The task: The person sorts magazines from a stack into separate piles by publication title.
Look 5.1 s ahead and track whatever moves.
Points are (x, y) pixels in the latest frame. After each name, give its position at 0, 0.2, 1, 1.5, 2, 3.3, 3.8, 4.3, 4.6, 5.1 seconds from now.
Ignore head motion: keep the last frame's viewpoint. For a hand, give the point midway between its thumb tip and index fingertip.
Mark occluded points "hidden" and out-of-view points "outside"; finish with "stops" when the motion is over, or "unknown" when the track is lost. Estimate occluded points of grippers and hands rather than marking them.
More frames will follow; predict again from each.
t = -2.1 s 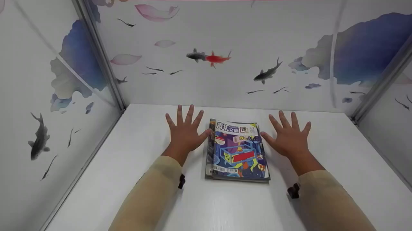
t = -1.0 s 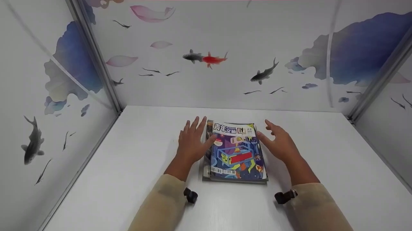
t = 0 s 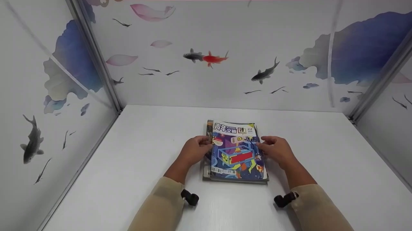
purple illustrated magazine: (237, 150) (237, 150) (241, 150) (243, 151) (242, 146) (292, 147) (300, 151) (300, 156) stops
left hand: (214, 141) (216, 144) (222, 148) (222, 149) (221, 142) (268, 151) (276, 158) (278, 161) (279, 160) (270, 155)
right hand: (261, 141) (261, 143) (262, 145) (264, 147) (266, 140) (314, 142) (321, 147) (322, 149) (326, 148) (315, 143)

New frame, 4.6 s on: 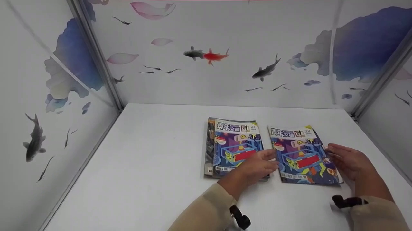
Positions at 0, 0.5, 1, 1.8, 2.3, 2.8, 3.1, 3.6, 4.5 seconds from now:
left hand: (280, 157) (272, 152) (244, 140) (216, 137) (216, 140) (218, 142) stops
right hand: (327, 145) (317, 140) (281, 132) (265, 134) (265, 139) stops

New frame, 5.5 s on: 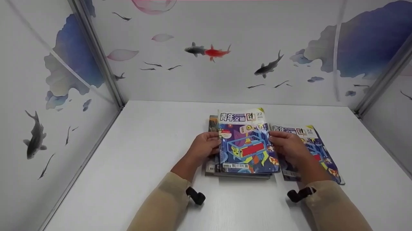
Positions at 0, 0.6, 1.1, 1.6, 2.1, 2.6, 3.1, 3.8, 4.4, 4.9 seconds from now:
purple illustrated magazine: (247, 141) (280, 140) (310, 147) (307, 155) stops
left hand: (224, 137) (254, 142) (282, 156) (289, 163) (289, 159) (278, 150) (252, 138) (218, 131) (217, 136) (218, 139)
right hand: (271, 134) (301, 136) unknown

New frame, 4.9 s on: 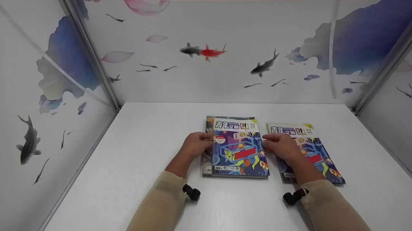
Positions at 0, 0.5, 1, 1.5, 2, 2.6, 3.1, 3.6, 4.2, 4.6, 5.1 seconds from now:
purple illustrated magazine: (239, 146) (243, 148) (242, 147) (240, 143) (239, 140) (245, 141) (277, 144) (304, 150) (308, 155) stops
left hand: (216, 139) (220, 141) (222, 142) (219, 140) (218, 139) (223, 135) (252, 139) (279, 148) (285, 155) (284, 154) (279, 154)
right hand: (265, 139) (265, 140) (264, 139) (265, 137) (265, 135) (271, 132) (301, 136) (325, 141) (330, 144) (333, 145) (321, 140)

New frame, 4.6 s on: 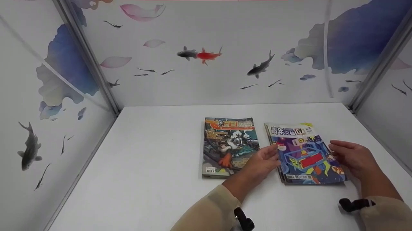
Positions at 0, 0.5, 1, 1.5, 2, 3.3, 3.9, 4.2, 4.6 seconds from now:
left hand: (282, 154) (277, 153) (248, 145) (208, 135) (202, 136) (208, 144) stops
right hand: (331, 143) (319, 139) (283, 134) (262, 127) (262, 133) (261, 139) stops

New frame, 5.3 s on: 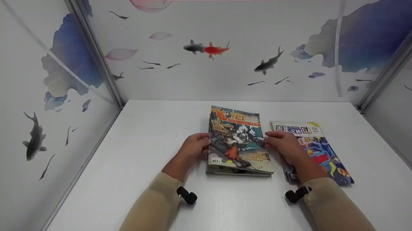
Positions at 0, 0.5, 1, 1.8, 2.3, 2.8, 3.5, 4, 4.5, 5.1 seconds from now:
gray and orange comic magazine: (238, 139) (236, 133) (214, 131) (172, 138) (171, 143) stops
left hand: (214, 138) (210, 135) (190, 131) (152, 138) (151, 143) (149, 144) (146, 137) (168, 130) (202, 130) (208, 131)
right hand: (266, 136) (264, 132) (245, 128) (205, 134) (203, 138) (202, 138) (208, 135) (229, 130) (262, 129) (268, 131)

